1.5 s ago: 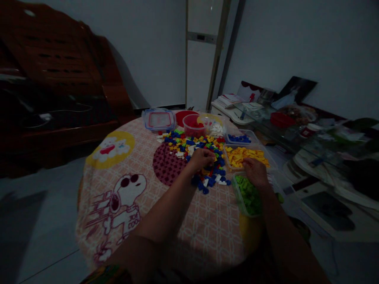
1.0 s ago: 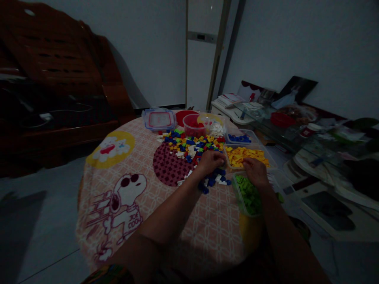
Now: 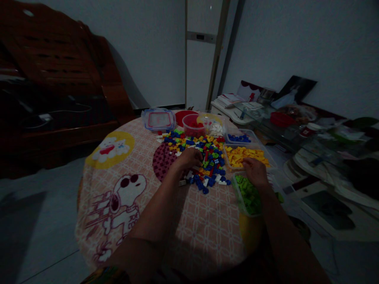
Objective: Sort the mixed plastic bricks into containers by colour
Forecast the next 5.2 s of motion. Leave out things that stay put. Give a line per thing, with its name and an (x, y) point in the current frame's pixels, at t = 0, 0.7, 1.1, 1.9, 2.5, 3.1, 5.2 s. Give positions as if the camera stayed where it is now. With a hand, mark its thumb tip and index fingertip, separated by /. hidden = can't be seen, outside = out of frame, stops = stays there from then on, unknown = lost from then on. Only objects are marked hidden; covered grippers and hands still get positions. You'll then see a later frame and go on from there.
yellow brick: (201, 162) (230, 156) hidden hidden hidden hidden hidden
left hand: (199, 165)/(202, 161) (229, 164)/(231, 156) (201, 165)/(202, 166) (203, 163)/(204, 166) (201, 172)/(204, 172) (201, 173)/(205, 172) (200, 176)/(201, 168)

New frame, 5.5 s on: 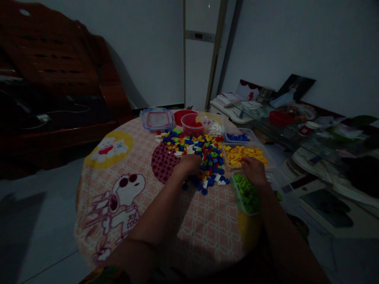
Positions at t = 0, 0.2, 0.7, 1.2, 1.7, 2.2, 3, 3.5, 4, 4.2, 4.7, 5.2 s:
yellow brick: hidden hidden hidden hidden (205, 168) (229, 162) hidden hidden hidden hidden hidden hidden

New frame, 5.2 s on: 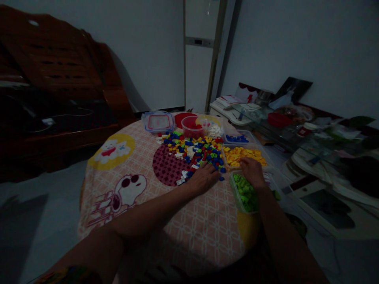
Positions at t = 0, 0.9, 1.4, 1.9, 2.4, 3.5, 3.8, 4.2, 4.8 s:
pile of mixed plastic bricks: (195, 155) (194, 151) (192, 149) (196, 145) stops
blue brick: (221, 178) (221, 178) (221, 178) (222, 168) hidden hidden hidden hidden hidden
white brick: hidden hidden hidden hidden hidden hidden (201, 139) (212, 128) hidden
left hand: (218, 178)/(217, 177) (193, 180)/(197, 173) (212, 160)/(211, 157) (221, 170)/(222, 169) (198, 142)/(199, 142) unknown

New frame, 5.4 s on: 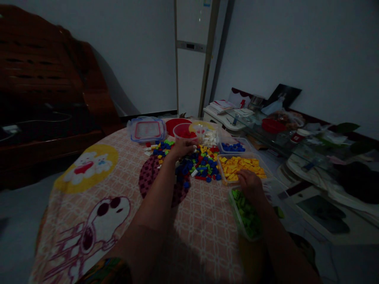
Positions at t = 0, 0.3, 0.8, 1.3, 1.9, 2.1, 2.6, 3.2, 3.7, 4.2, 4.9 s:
white brick: (195, 147) (203, 145) hidden hidden hidden hidden hidden hidden hidden hidden hidden
white brick: hidden hidden hidden hidden hidden (191, 151) (195, 148) (202, 140) hidden hidden hidden
left hand: (196, 149)/(197, 148) (206, 147)/(204, 147) (192, 140)/(191, 139) (185, 162)/(186, 160) (187, 159)/(187, 159) (190, 155)/(188, 155) (194, 153)/(191, 150) (203, 142)/(202, 141) (191, 147)/(190, 147) (193, 165)/(197, 163) (194, 167)/(195, 164)

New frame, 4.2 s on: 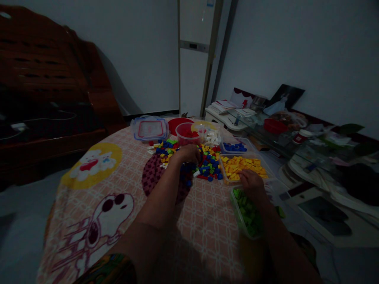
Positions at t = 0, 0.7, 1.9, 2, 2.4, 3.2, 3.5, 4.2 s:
white brick: (197, 174) (197, 174) (197, 174) (197, 174) (199, 166) (204, 153) hidden hidden
left hand: (195, 164)/(199, 162) (196, 166)/(197, 163) (202, 151)/(201, 151) (200, 160)/(200, 159) (198, 178)/(205, 164) (205, 153)/(203, 156) (210, 140)/(209, 134) (166, 184)/(169, 158)

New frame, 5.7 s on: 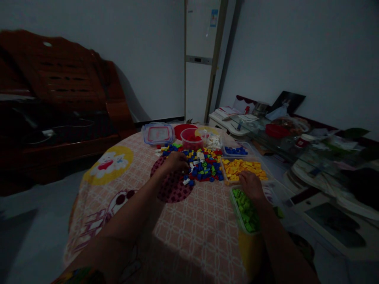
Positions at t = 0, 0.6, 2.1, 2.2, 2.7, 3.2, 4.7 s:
white brick: hidden (203, 156) (202, 152) (204, 147) (207, 143) hidden hidden
left hand: (184, 163)/(186, 162) (202, 156)/(202, 155) (201, 154)/(201, 154) (204, 150)/(203, 151) (210, 142)/(207, 140) (205, 143)/(205, 138) (210, 143)/(210, 139)

